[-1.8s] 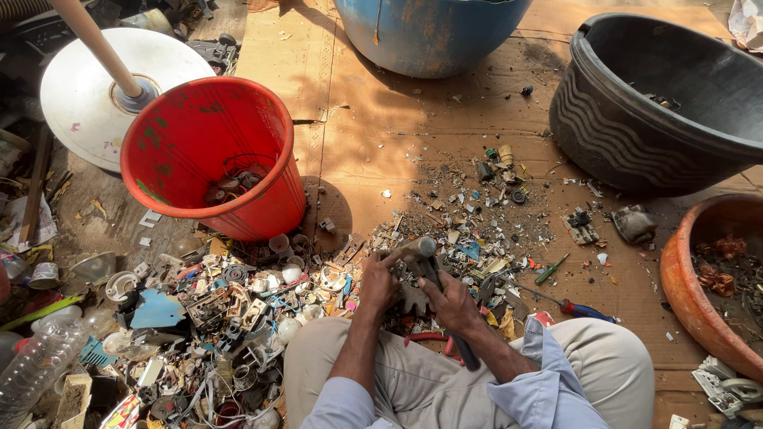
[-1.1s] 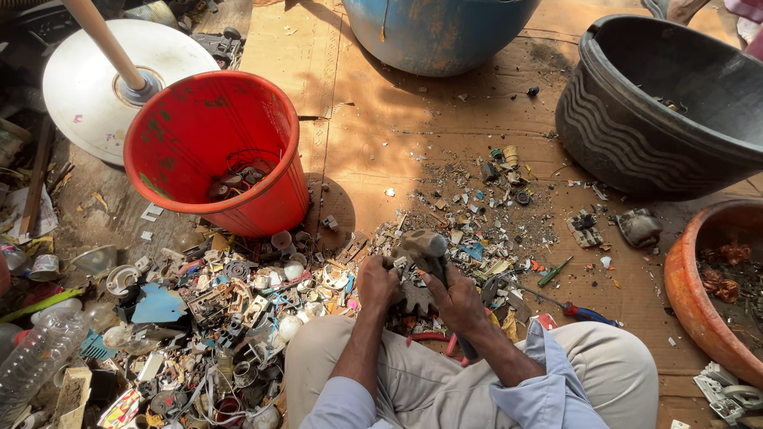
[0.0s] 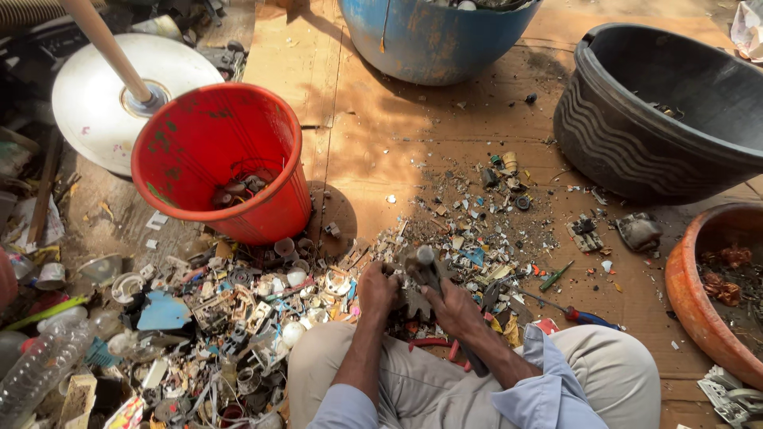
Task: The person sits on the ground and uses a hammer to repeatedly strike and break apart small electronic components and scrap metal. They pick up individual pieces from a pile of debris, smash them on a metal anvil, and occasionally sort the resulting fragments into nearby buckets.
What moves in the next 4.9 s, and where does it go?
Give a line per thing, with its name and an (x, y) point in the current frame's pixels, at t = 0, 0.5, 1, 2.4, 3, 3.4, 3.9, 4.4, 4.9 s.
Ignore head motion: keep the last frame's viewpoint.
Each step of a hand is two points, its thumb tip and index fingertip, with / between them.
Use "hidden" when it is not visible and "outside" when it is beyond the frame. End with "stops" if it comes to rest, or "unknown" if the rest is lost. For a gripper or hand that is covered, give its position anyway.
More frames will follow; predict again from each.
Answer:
steel hammer with dark handle: (438, 290) (456, 287) (440, 297) (435, 295) (463, 302) (461, 310) (462, 313) (456, 316) (466, 331)
small metal electrical component: (390, 269) (390, 269) (390, 271) (382, 273) (388, 272) (392, 276) (413, 265) (407, 274) (450, 334)
left hand: (398, 276)/(392, 274) (396, 273)/(394, 267) (397, 280)/(396, 273) (381, 282)/(386, 272) (393, 275)/(392, 276) (382, 273)/(388, 268) (416, 271)/(413, 266) (407, 269)/(407, 268) (444, 335)/(447, 323)
right hand: (423, 287)/(436, 295) (451, 271)/(445, 285) (429, 287)/(431, 303) (421, 294)/(427, 295) (448, 286)/(451, 297) (445, 296)/(450, 305) (447, 298)/(450, 309) (437, 316)/(459, 326) (458, 344)/(452, 329)

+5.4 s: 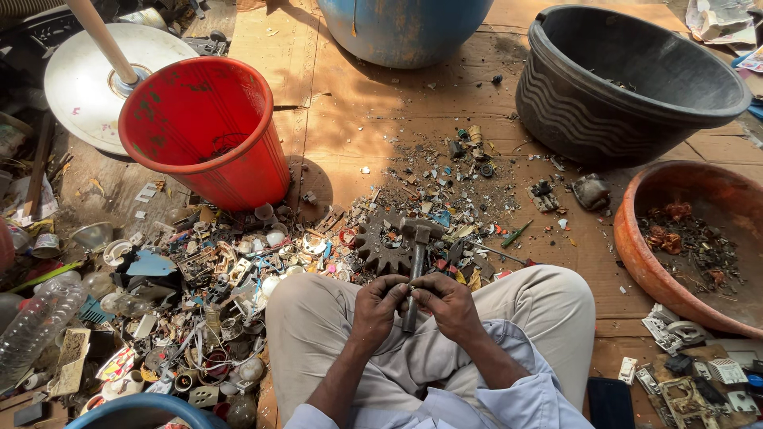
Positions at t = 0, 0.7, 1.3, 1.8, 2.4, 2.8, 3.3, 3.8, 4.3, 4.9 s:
left hand: (404, 286)/(410, 283) (398, 284)/(405, 293) (397, 285)/(402, 301) (395, 285)/(402, 298) (389, 280)/(400, 299) (396, 287)/(403, 291) (400, 289)/(400, 302) (398, 285)/(402, 297) stops

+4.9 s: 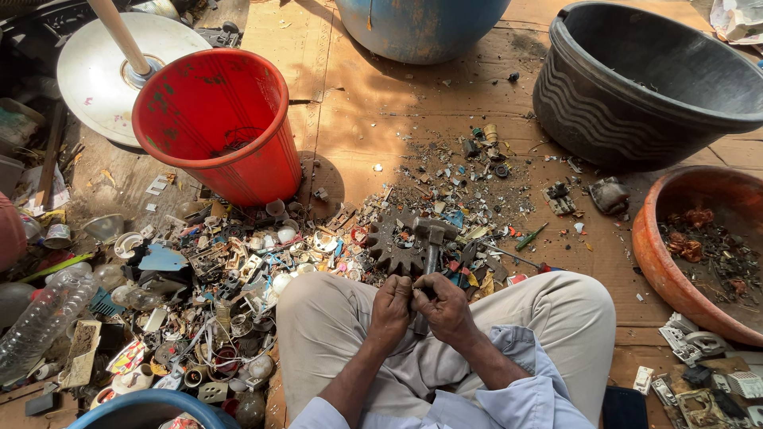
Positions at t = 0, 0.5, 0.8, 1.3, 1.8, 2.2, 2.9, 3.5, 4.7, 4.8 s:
small metal electrical component: (412, 287) (413, 285) (413, 272) (419, 220) (411, 211) (419, 212) (418, 210) (420, 212) (414, 214) (413, 214)
left hand: (408, 279)/(413, 292) (400, 271)/(416, 281) (405, 264)/(411, 286) (406, 205)/(419, 217) (401, 206)/(407, 215) (411, 214)/(418, 213) (410, 213)/(415, 210) (411, 215)/(416, 214) (407, 216)/(411, 212) (407, 215)/(409, 212)
right hand: (416, 293)/(417, 287) (418, 289)/(422, 282) (416, 279)/(419, 274) (426, 221)/(424, 221) (418, 211)/(417, 212) (423, 212)/(420, 204) (421, 210)/(422, 205) (425, 206)/(422, 203) (418, 211)/(418, 205) (415, 212)/(415, 207)

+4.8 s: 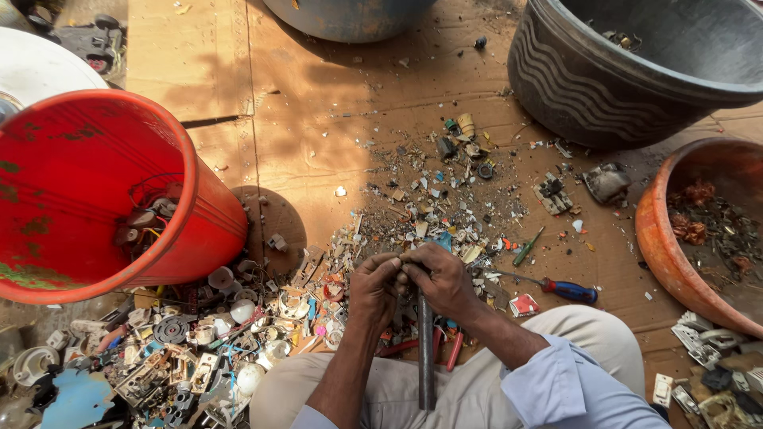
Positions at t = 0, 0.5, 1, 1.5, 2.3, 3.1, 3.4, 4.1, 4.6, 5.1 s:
small green screwdriver: (527, 248) (527, 248) (527, 248) (493, 255) (423, 269) (422, 268) (418, 270) (420, 272) (408, 269) (410, 273)
small metal electrical component: (401, 263) (370, 255) (361, 247) (374, 255) (382, 251) (385, 252) (386, 253) (386, 256) stops
left hand: (393, 261)/(395, 256) (360, 253)/(359, 249) (353, 250)/(353, 246) (363, 253)/(365, 247) (373, 253)/(375, 244) (379, 256)/(380, 248) (380, 256)/(382, 249) stops
right hand: (404, 265)/(403, 258) (465, 316)/(459, 310) (532, 256)/(538, 254) (534, 257)/(541, 253) (418, 275)/(415, 263) (418, 274)/(413, 264) (415, 279)/(411, 270) (413, 275)/(412, 263) (413, 279)/(408, 265) (414, 279)/(405, 273)

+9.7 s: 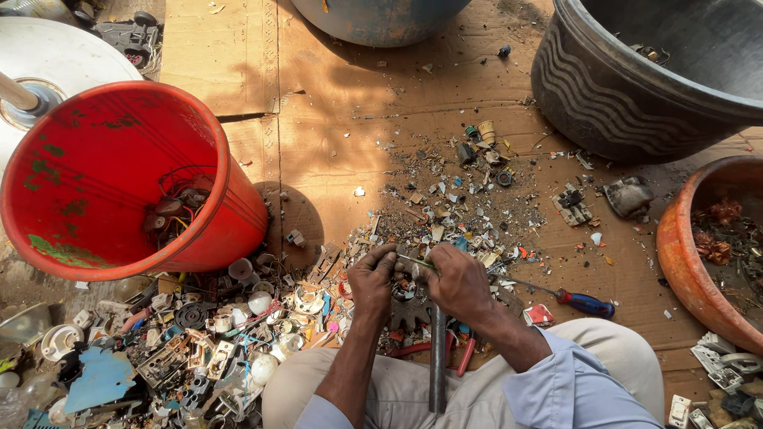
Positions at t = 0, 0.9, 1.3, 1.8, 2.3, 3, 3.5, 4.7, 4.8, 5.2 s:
small green screwdriver: (429, 266) (431, 265) (432, 267) (429, 261) (437, 258) (441, 250) (437, 254) (436, 251) (443, 249) (447, 255)
small metal electrical component: (396, 254) (396, 253) (396, 253) (398, 251) (405, 251) (411, 255) (415, 261) (396, 273) stops
left hand: (393, 254)/(395, 246) (393, 255)/(396, 246) (393, 255)/(396, 246) (395, 253)/(396, 244) (397, 253)/(401, 245) (399, 257)/(405, 246) (409, 264)/(411, 251) (380, 249)/(410, 251) stops
right hand: (423, 266)/(431, 264) (424, 268)/(432, 261) (423, 268)/(431, 260) (426, 265)/(434, 259) (422, 262)/(425, 250) (423, 256)/(415, 254) (423, 263)/(416, 261) (424, 260)/(419, 256) (432, 255)/(425, 247) (440, 246)/(427, 234)

